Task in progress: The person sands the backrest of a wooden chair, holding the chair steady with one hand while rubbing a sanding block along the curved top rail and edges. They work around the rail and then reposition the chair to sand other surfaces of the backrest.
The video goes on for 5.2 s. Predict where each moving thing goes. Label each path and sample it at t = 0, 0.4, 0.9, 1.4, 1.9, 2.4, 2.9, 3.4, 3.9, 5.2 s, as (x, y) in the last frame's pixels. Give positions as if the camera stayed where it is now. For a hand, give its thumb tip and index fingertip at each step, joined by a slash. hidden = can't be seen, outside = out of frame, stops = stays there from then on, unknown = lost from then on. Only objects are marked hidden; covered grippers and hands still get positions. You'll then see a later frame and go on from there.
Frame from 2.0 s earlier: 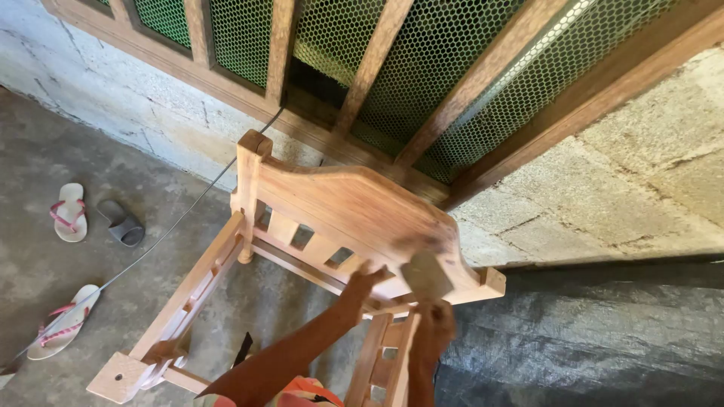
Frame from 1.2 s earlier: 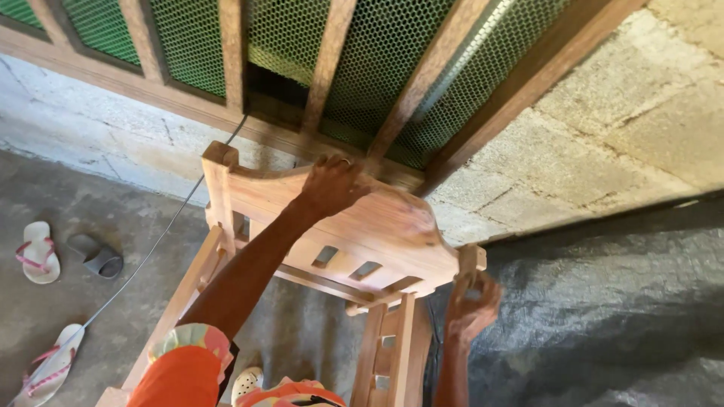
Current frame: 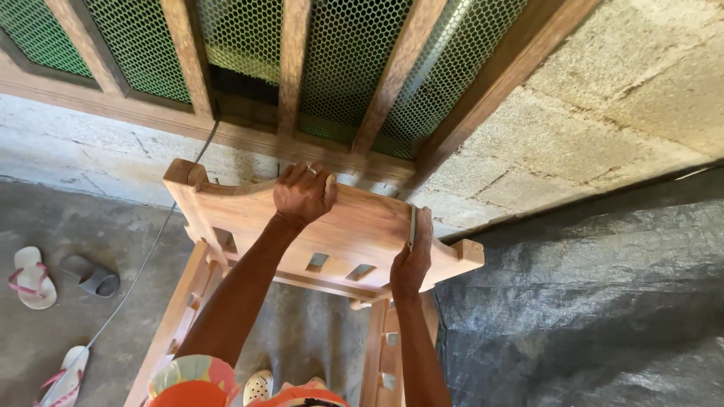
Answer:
folded piece of sandpaper: (413, 226) (436, 250) (417, 230) (425, 238) (430, 246) (410, 223) (436, 252) (419, 247) (424, 256) (436, 257)
right hand: (413, 237)/(421, 212) (444, 262)/(441, 238) (422, 250)/(423, 219) (424, 248)/(431, 229) (431, 257)/(434, 235) (405, 248)/(412, 213) (436, 266)/(434, 238) (434, 269)/(441, 235) (423, 272)/(433, 243) (430, 271)/(452, 247)

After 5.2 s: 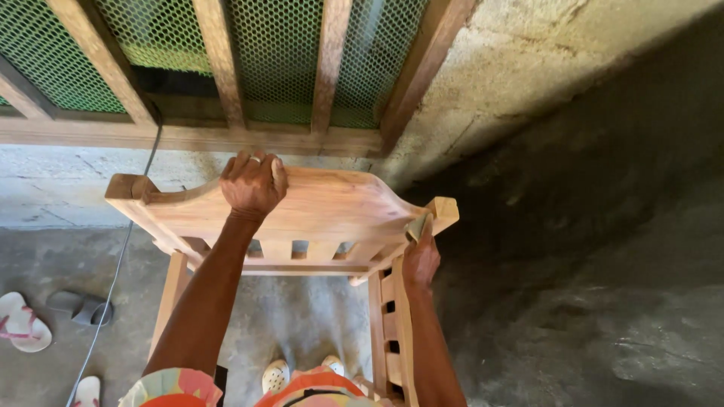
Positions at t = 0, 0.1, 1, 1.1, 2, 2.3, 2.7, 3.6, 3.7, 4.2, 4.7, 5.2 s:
folded piece of sandpaper: (417, 226) (418, 225) (443, 226) (464, 217) (560, 264) (527, 248) (491, 219) (500, 216) (468, 214) (444, 214) (442, 205) (443, 211)
right hand: (414, 241)/(431, 214) (417, 242)/(432, 214) (448, 226)/(452, 218) (468, 214)/(467, 229) (561, 258)/(570, 266) (526, 242)/(533, 245) (488, 216)/(490, 214) (506, 213)/(508, 216) (466, 207)/(472, 208) (436, 216)/(458, 210) (434, 210)/(451, 207) (434, 214)/(454, 205)

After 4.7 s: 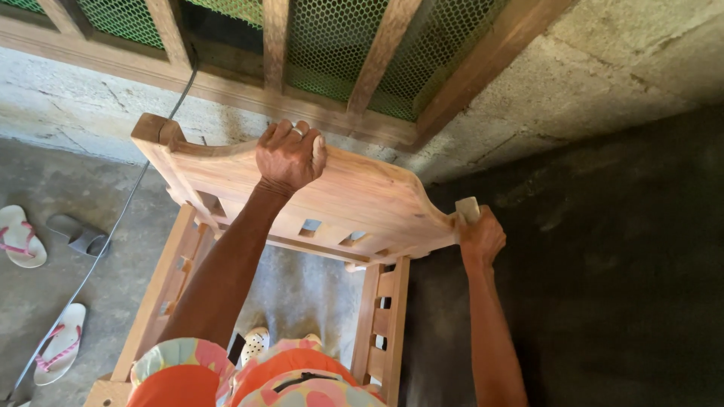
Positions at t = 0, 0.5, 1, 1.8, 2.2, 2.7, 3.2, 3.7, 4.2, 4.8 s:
folded piece of sandpaper: (467, 211) (468, 218) (653, 288) (466, 220) (467, 213) (464, 213) (466, 216) (465, 219) (467, 221) (468, 208)
right hand: (458, 215)/(475, 216) (458, 219)/(479, 214) (686, 263)/(668, 279) (457, 222)/(474, 214) (457, 218)/(475, 212) (456, 214)/(472, 209) (458, 217)/(472, 210) (457, 222)/(476, 211) (458, 224)/(474, 214) (457, 213)/(471, 207)

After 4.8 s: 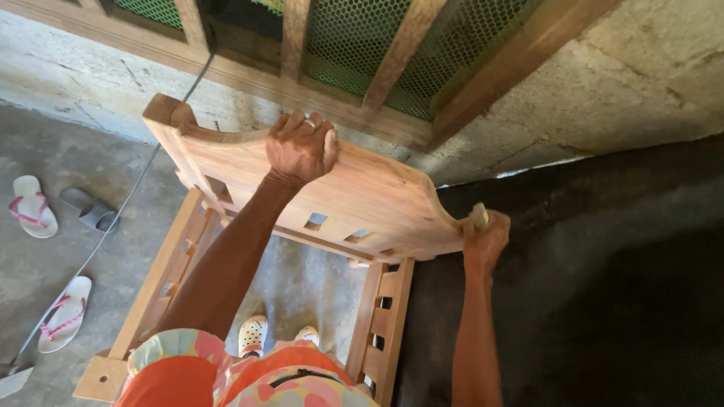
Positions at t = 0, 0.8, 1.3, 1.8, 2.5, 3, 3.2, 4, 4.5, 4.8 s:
folded piece of sandpaper: (480, 217) (481, 224) (481, 223) (483, 223) (484, 222) (479, 224) (482, 226) (482, 225) (481, 224) (473, 237)
right hand: (468, 221)/(483, 215) (472, 226)/(490, 220) (472, 225)/(489, 218) (472, 224)/(492, 217) (473, 220)/(493, 216) (485, 235)/(486, 217) (487, 237)/(490, 215) (491, 235)/(490, 213) (490, 230)/(490, 211) (480, 251)/(479, 228)

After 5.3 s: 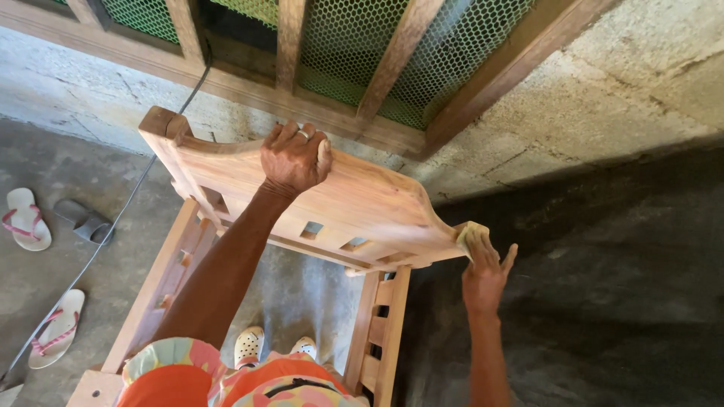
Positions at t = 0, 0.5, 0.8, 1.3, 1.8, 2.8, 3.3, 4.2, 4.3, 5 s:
right hand: (480, 257)/(475, 233) (489, 236)/(479, 223) (483, 254)/(476, 234) (475, 254)/(469, 229) (473, 257)/(465, 229) (479, 259)/(469, 233) (480, 260)/(468, 235) (475, 261)/(464, 236) (483, 256)/(471, 232) (475, 249)/(468, 227)

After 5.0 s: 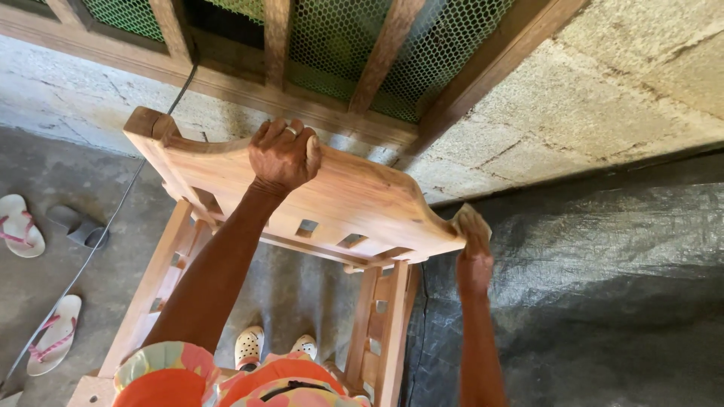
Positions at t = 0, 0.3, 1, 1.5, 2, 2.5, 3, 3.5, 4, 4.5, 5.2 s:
folded piece of sandpaper: (469, 224) (471, 219) (468, 228) (465, 227) (470, 230) (478, 235) (480, 246) (484, 240) (488, 228) (488, 223) (469, 215)
right hand: (471, 241)/(463, 220) (476, 238)/(469, 215) (475, 251)/(464, 225) (474, 248)/(465, 224) (475, 250)/(472, 226) (482, 247)/(485, 233) (484, 249)/(488, 238) (486, 245)/(487, 237) (488, 239)/(491, 230) (492, 232)/(495, 224) (472, 219)/(471, 206)

